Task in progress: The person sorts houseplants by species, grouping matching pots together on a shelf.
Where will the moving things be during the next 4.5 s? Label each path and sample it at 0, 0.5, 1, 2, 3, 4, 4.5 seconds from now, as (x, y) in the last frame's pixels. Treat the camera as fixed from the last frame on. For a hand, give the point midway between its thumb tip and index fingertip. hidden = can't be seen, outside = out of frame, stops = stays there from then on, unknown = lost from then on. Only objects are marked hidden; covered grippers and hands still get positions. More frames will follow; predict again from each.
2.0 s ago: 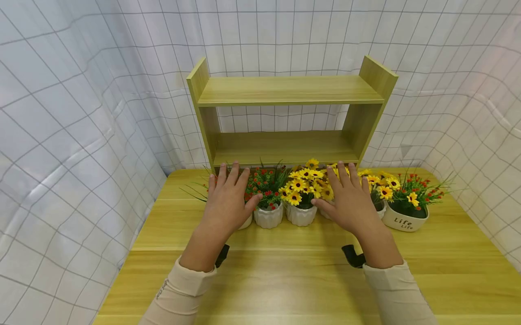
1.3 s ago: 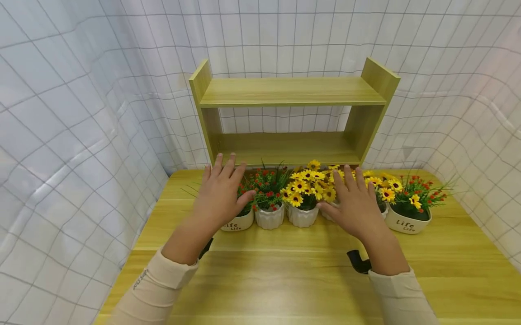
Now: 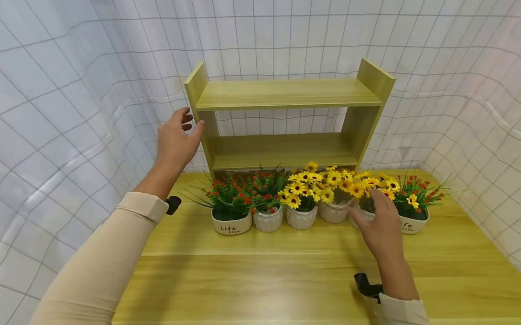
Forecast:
left hand: (189, 114) (197, 116) (201, 121) (197, 127) stops
right hand: (350, 201) (364, 210) (370, 214) (368, 211) (365, 205) (361, 202) (364, 204)

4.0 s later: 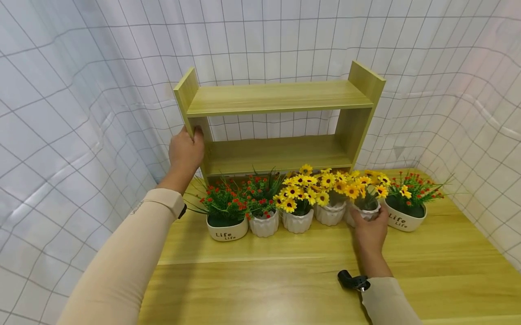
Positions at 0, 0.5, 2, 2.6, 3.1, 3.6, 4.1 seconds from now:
yellow daisies in white ribbed pot: (365, 201) (367, 202) (393, 163) (403, 103) (378, 78) (364, 65) (352, 61)
right hand: (356, 204) (360, 205) (381, 172) (391, 117) (368, 90) (360, 76) (352, 73)

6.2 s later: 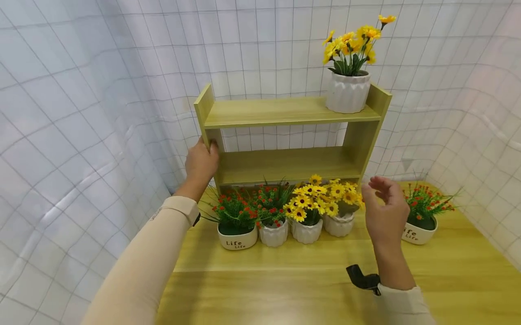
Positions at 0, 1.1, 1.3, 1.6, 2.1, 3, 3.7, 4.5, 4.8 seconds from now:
yellow daisies in white pot with twine: (341, 209) (341, 209) (341, 209) (341, 209) (341, 206) (340, 205) (342, 207) (367, 201) (371, 186)
right hand: (359, 179) (342, 219) (340, 217) (337, 216) (330, 211) (331, 212) (334, 212) (358, 207) (362, 196)

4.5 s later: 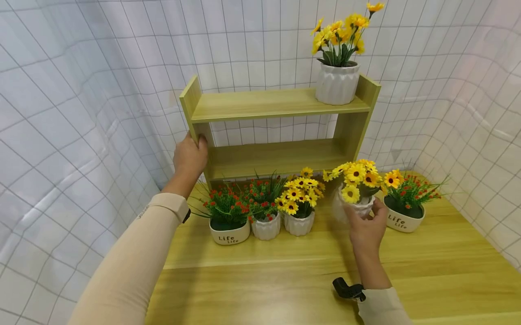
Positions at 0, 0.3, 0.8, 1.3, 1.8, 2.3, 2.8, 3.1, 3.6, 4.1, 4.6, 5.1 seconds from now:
yellow daisies in white pot with twine: (357, 193) (361, 178) (363, 132) (342, 82) (311, 78) (301, 71) (297, 67) stops
right hand: (349, 199) (353, 188) (355, 147) (333, 100) (304, 91) (297, 81) (289, 76) (290, 74) (292, 78) (311, 121) (317, 191) (306, 216)

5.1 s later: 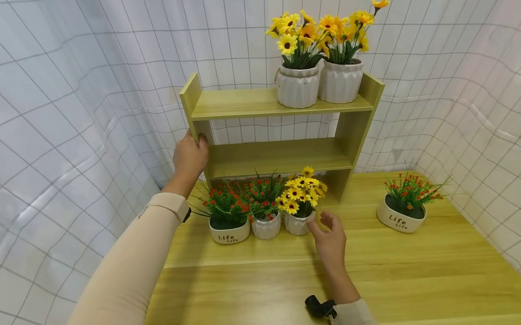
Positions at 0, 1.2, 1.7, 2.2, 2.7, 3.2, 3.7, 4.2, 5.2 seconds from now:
yellow daisies in white ribbed pot: (300, 204) (300, 204) (300, 203) (300, 204) (303, 203) (310, 199) (319, 185) (334, 155) (294, 90)
right hand: (306, 216) (294, 214) (293, 212) (293, 211) (297, 212) (304, 208) (313, 195) (325, 168) (288, 101)

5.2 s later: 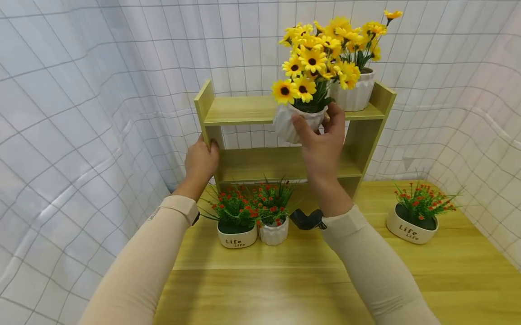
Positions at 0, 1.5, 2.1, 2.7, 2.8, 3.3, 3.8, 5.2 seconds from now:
yellow daisies in white ribbed pot: (306, 97) (252, 75) (247, 72) stops
right hand: (300, 108) (248, 85) (246, 82) (296, 141) (312, 155) (378, 206) (420, 228) (412, 218)

